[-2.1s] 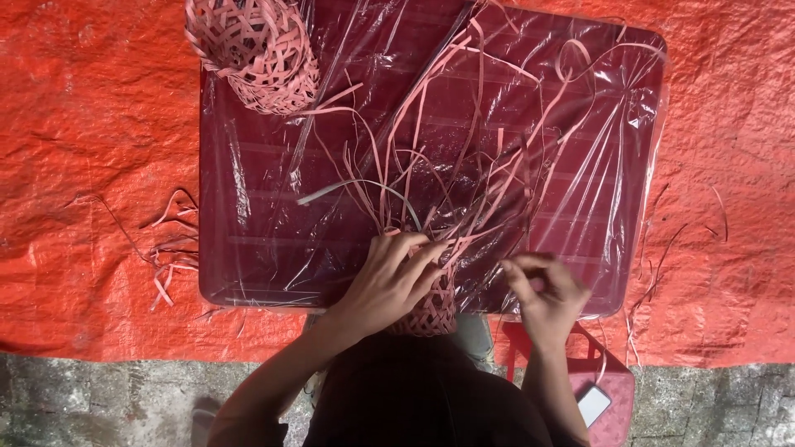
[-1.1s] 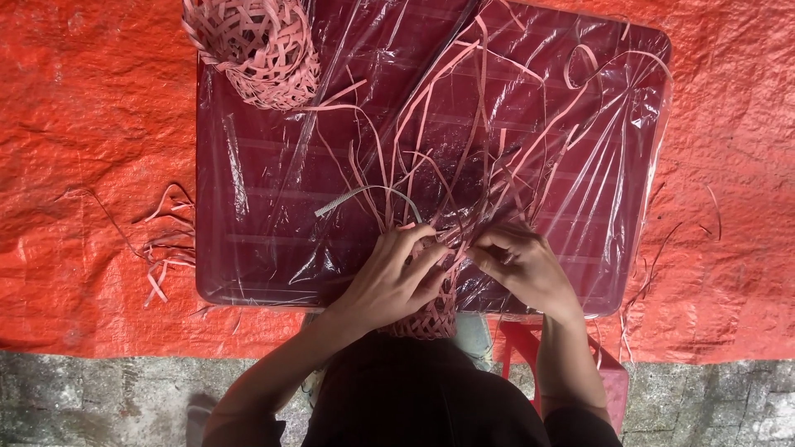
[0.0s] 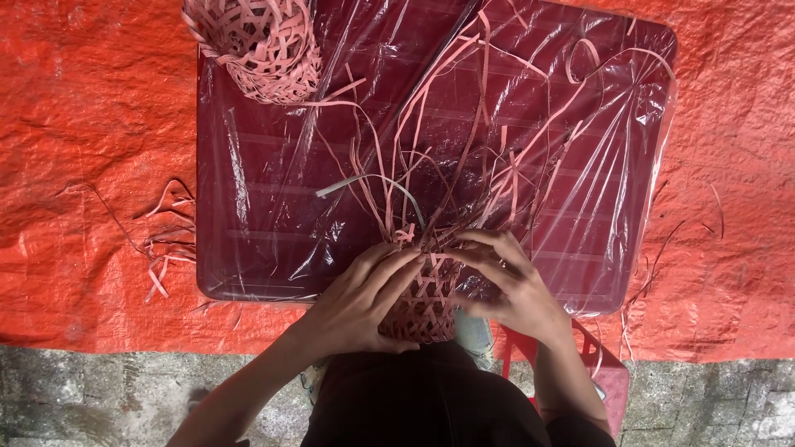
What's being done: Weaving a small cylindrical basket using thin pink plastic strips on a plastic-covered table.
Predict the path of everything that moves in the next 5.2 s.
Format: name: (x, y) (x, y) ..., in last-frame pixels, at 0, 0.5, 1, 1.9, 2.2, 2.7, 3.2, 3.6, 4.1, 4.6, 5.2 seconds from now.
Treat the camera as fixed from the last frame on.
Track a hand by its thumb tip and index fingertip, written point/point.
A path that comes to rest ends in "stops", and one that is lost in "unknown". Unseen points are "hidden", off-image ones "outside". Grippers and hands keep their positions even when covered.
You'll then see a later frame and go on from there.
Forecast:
partly woven pink basket with long loose strips: (424, 293) (428, 293) (430, 294) (437, 298) (442, 299) (433, 297) (427, 297) (425, 297) (426, 299) (430, 303) (432, 307)
left hand: (416, 354)/(421, 264) (412, 346)/(433, 256) (408, 346)/(431, 261) (416, 263)/(449, 230) (424, 255)/(443, 213) (418, 252)/(445, 252) (424, 257)/(438, 264) (428, 257)/(447, 258) (434, 264)/(448, 262) (441, 260)/(452, 240) (420, 269)/(445, 254)
right hand: (453, 297)/(447, 257) (445, 344)/(446, 259) (448, 342)/(447, 263) (443, 341)/(445, 262) (451, 341)/(447, 265) (451, 340)/(446, 265) (458, 339)/(446, 266) (457, 337)/(447, 273) (448, 339)/(447, 269) (465, 281)/(474, 249) (449, 267)/(453, 259)

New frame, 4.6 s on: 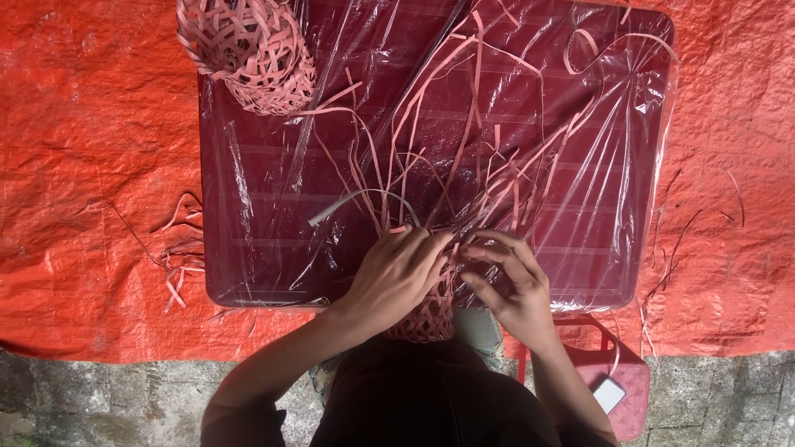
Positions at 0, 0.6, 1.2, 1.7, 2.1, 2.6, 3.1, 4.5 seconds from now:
partly woven pink basket with long loose strips: (430, 302) (432, 305) (427, 308) (425, 302) (435, 284) (444, 280) (449, 282) (443, 286)
left hand: (439, 259)/(449, 238) (420, 268)/(443, 252) (421, 269)/(444, 267) (430, 259)/(431, 254) (432, 238)/(435, 232) (443, 257)/(448, 221) (445, 273)/(446, 248) (438, 262)/(448, 248)
right hand: (463, 278)/(470, 246) (447, 265)/(451, 257) (441, 274)/(443, 266) (455, 278)/(457, 264) (464, 280)/(467, 276) (458, 251)/(459, 243) (451, 252)/(452, 251) (449, 245)/(453, 244)

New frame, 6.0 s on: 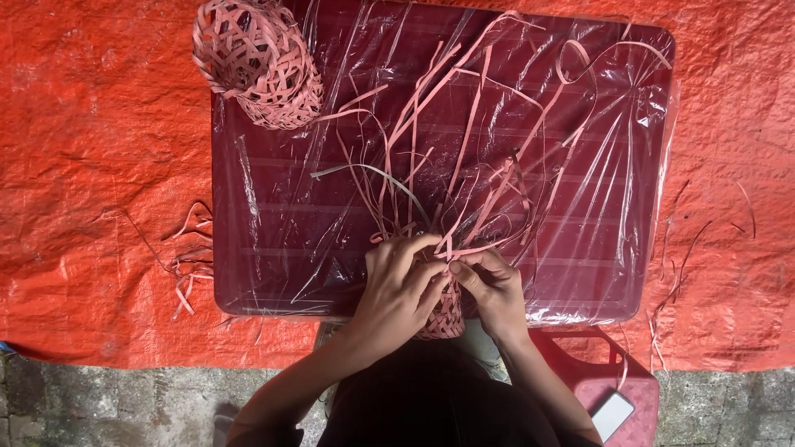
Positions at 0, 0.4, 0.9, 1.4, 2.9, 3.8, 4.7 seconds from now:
partly woven pink basket with long loose strips: (445, 300) (446, 310) (435, 296) (435, 278) (426, 285) (434, 287) (452, 276)
left hand: (443, 275)/(443, 266) (451, 248)/(449, 220) (418, 249)/(416, 219) (413, 228)/(415, 218) (437, 338)/(415, 257) (453, 330)/(433, 263) (468, 310)/(450, 250)
right hand: (447, 267)/(449, 271) (447, 272)/(449, 273) (466, 286)/(466, 275) (469, 245)/(467, 229) (447, 267)/(440, 266) (459, 263)/(454, 250) (475, 258)/(479, 244)

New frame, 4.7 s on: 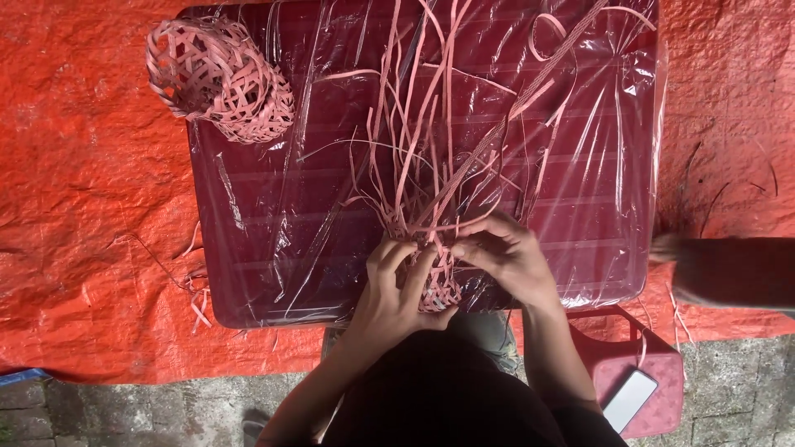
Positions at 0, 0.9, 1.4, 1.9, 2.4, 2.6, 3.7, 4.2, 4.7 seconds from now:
long thin pink plastic strip: hidden (545, 172) (726, 199) (743, 140) (612, 124) (615, 148) (537, 241) (605, 294) (587, 141)
left hand: (458, 306)/(433, 248) (462, 306)/(441, 243) (460, 315)/(437, 247) (457, 316)/(434, 249) (458, 314)/(436, 246) (459, 313)/(437, 246) (457, 334)/(436, 248) (456, 331)/(434, 251) (457, 328)/(434, 249)
right hand: (459, 253)/(462, 239) (581, 167)/(581, 162) (794, 264)/(783, 247) (630, 186)/(682, 193) (572, 205)/(577, 200) (577, 218)/(581, 220) (522, 321)/(521, 313) (716, 304)/(788, 257) (633, 151)/(630, 144)

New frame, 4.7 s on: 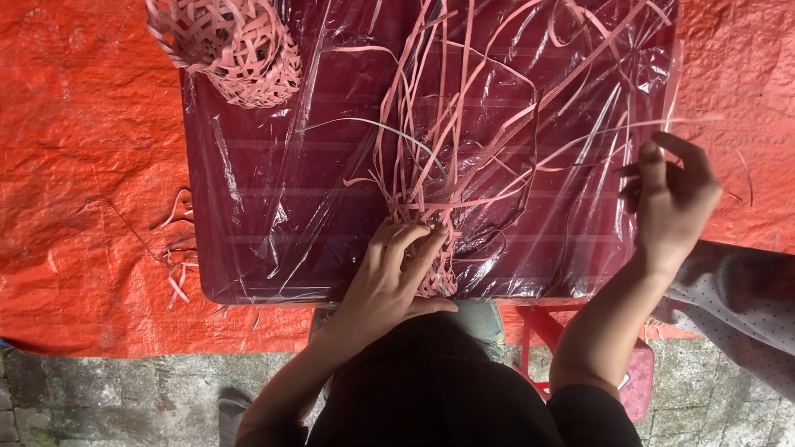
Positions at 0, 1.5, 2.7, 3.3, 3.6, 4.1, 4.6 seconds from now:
long thin pink plastic strip: (602, 132) (546, 137) (553, 135) (553, 152) (550, 147) (562, 154) (563, 157)
left hand: (461, 313)/(443, 231) (454, 302)/(430, 250) (456, 301)/(428, 230) (456, 301)/(435, 232) (455, 300)/(429, 252) (454, 300)/(426, 256) (451, 286)/(423, 245)
right hand: (649, 144)/(645, 137) (528, 204)/(535, 192) (522, 184)/(535, 172) (472, 205)/(477, 198) (458, 213)/(458, 206) (476, 198)/(476, 195) (475, 198)/(478, 197)

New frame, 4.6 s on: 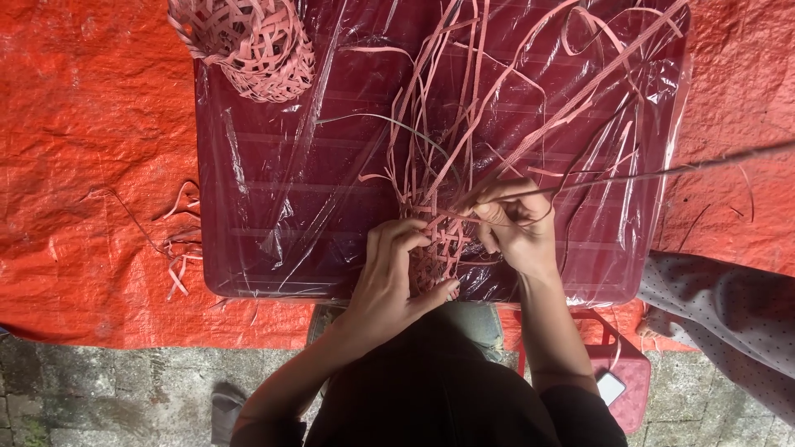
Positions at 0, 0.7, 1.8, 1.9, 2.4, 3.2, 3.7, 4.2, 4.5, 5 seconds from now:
long thin pink plastic strip: (574, 161) (551, 146) (554, 141) (555, 142) (559, 151) (572, 153) (537, 153) (548, 157) (543, 158) (536, 155)
left hand: (457, 285)/(430, 243) (455, 281)/(430, 247) (451, 283)/(428, 250) (451, 283)/(431, 250) (454, 287)/(435, 252) (448, 283)/(428, 241) (460, 277)/(438, 226) (446, 231)/(436, 220) (449, 235)/(444, 217) (444, 252)/(432, 212)
right hand: (484, 199)/(486, 198) (482, 195)/(492, 192) (476, 202)/(486, 197) (475, 203)/(485, 197) (463, 220)/(465, 206) (483, 227)/(488, 204) (462, 215)/(463, 212) (479, 237)/(477, 224) (455, 264)/(449, 256) (450, 231)/(450, 225)

